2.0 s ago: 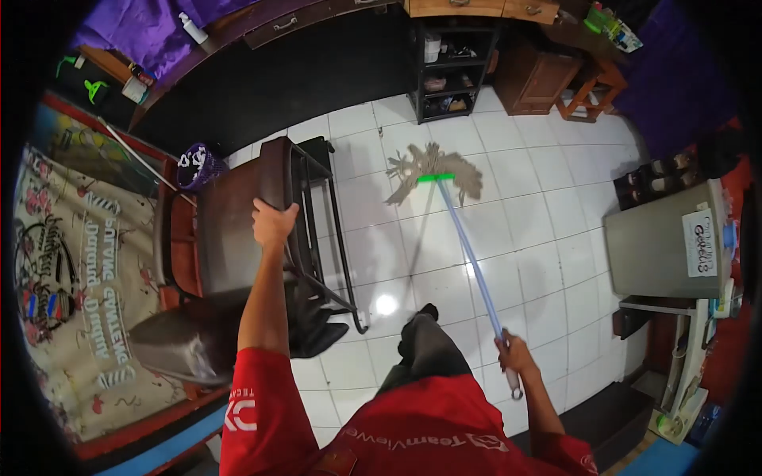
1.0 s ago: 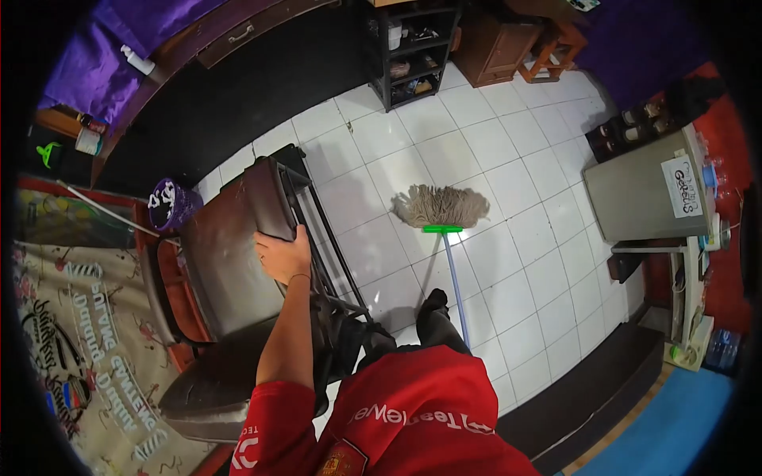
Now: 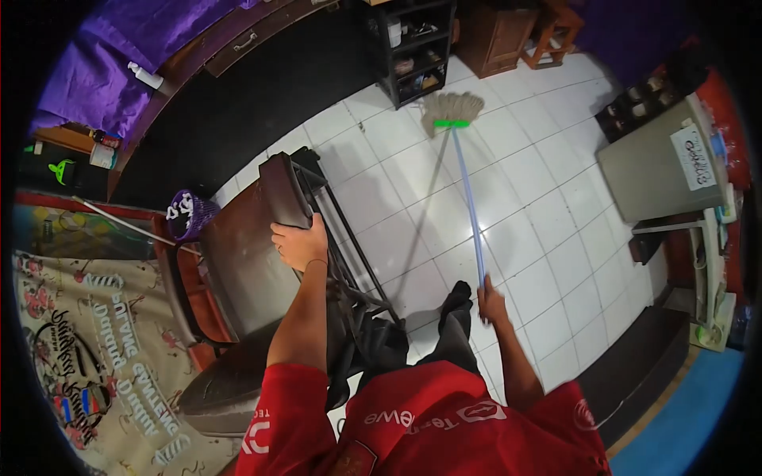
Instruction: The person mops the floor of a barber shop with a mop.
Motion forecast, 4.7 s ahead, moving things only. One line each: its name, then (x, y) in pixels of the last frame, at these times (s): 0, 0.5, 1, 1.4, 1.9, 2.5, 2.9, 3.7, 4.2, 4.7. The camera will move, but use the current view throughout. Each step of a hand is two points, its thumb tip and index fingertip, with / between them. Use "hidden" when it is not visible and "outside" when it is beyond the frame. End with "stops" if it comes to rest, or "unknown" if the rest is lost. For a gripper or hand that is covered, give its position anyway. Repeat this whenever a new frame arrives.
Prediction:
string mop with blue handle and green clamp: (468, 190) (452, 307) (454, 176) (437, 242) (427, 324) (472, 207) (438, 308) (494, 220) (466, 299) (464, 319)
left hand: (314, 218)/(273, 227) (315, 218)/(275, 230) (317, 212)/(276, 223) (312, 211)/(275, 224) (308, 211)/(270, 223) (296, 187)/(264, 203) stops
right hand: (479, 290)/(489, 274) (470, 442)/(482, 426) (454, 252)/(465, 243) (426, 357)/(440, 343) (419, 458)/(414, 463) (445, 269)/(449, 265) (408, 445)/(399, 451) (480, 298)/(474, 303) (435, 430)/(430, 432) (420, 441)/(407, 446)

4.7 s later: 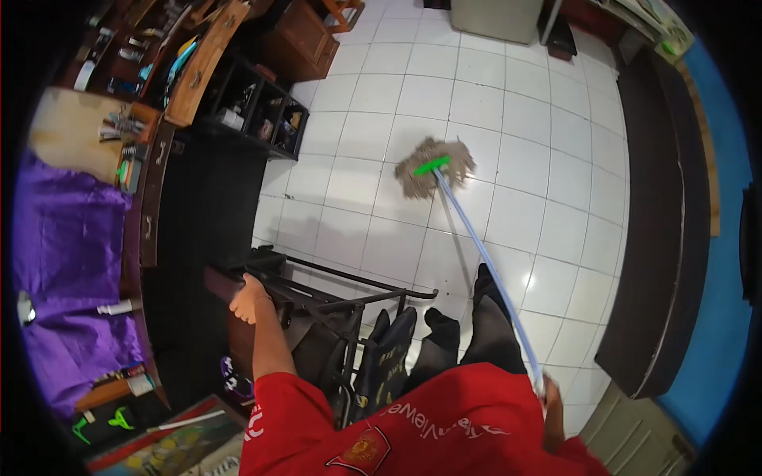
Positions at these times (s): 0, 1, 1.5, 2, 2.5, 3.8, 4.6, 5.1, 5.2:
string mop with blue handle and green clamp: (479, 244) (528, 314) (538, 240) (562, 190) (589, 324) (571, 304) (555, 144) (578, 306) (562, 316)
left hand: (246, 276)/(238, 308) (453, 353)/(453, 344) (402, 363)/(401, 365) (530, 308)/(530, 285) (582, 369)/(599, 355) (565, 375)/(570, 368) (542, 206)/(548, 185) (570, 397)/(573, 385) (550, 407)/(555, 399)
right hand: (545, 371)/(539, 386) (581, 441)/(578, 438) (572, 346)/(565, 355) (570, 278)/(567, 284) (625, 472)/(620, 472) outside (577, 255)/(568, 257) outside outside

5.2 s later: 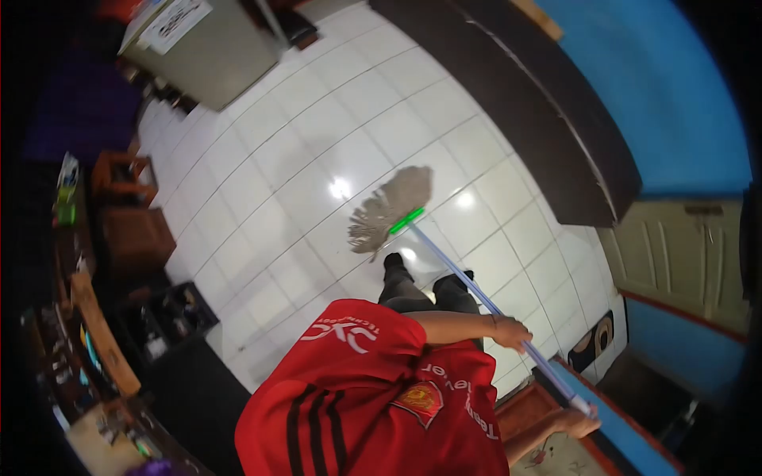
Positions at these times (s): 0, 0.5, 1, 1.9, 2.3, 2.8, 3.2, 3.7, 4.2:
string mop with blue handle and green clamp: (467, 282) (367, 185) (436, 218) (470, 150) (508, 145) (555, 192) (470, 83) (548, 134) (528, 108)
left hand: (521, 353)/(522, 341) (428, 243)/(415, 216) (496, 280)/(503, 263) (493, 217)/(488, 187) (532, 222)/(533, 193) (579, 241)/(580, 233) (477, 128)/(470, 113) (588, 190)/(585, 182) (558, 154)/(556, 146)
right hand: (599, 416)/(591, 407) (477, 282)/(469, 280) (574, 324)/(567, 322) (525, 228)/(522, 231) (568, 230)/(562, 232) (672, 284)/(658, 283) (556, 138)/(553, 151) (671, 210)/(662, 218) (616, 203)/(612, 207)

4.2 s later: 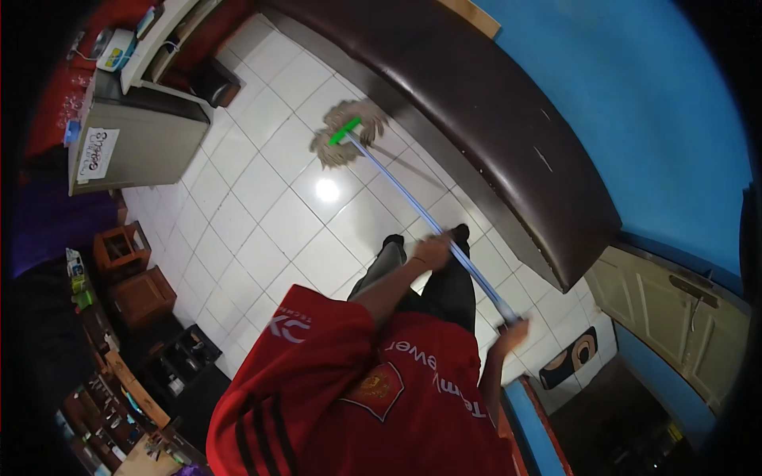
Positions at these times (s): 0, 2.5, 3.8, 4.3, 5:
string mop with blue handle and green clamp: (407, 196) (415, 171) (432, 216) (499, 254) (364, 253)
left hand: (447, 255)/(449, 241) (481, 228)/(474, 206) (480, 257)/(473, 237) (563, 300)/(574, 289) (455, 278)/(440, 257)
right hand: (518, 324)/(515, 323) (554, 278)/(560, 275) (535, 283)/(533, 282) (636, 317)/(629, 314) (496, 272)/(491, 276)

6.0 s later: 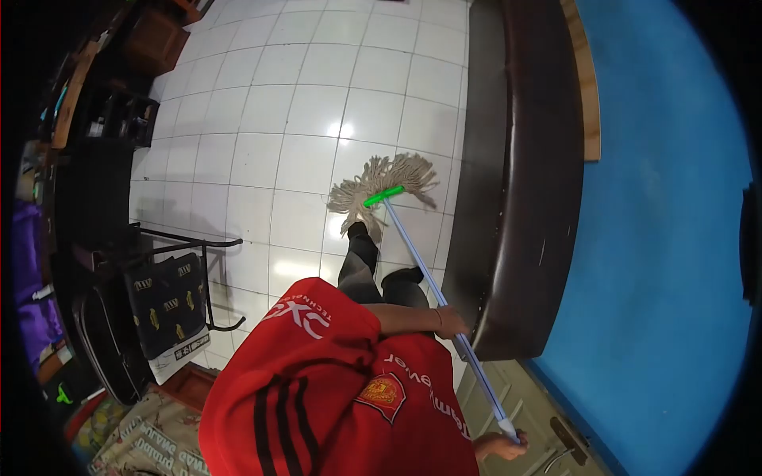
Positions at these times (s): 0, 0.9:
string mop with blue handle and green clamp: (426, 271) (386, 241)
left hand: (450, 338)/(456, 334) (423, 323)/(438, 317)
right hand: (527, 443)/(521, 431) (466, 360)/(464, 361)

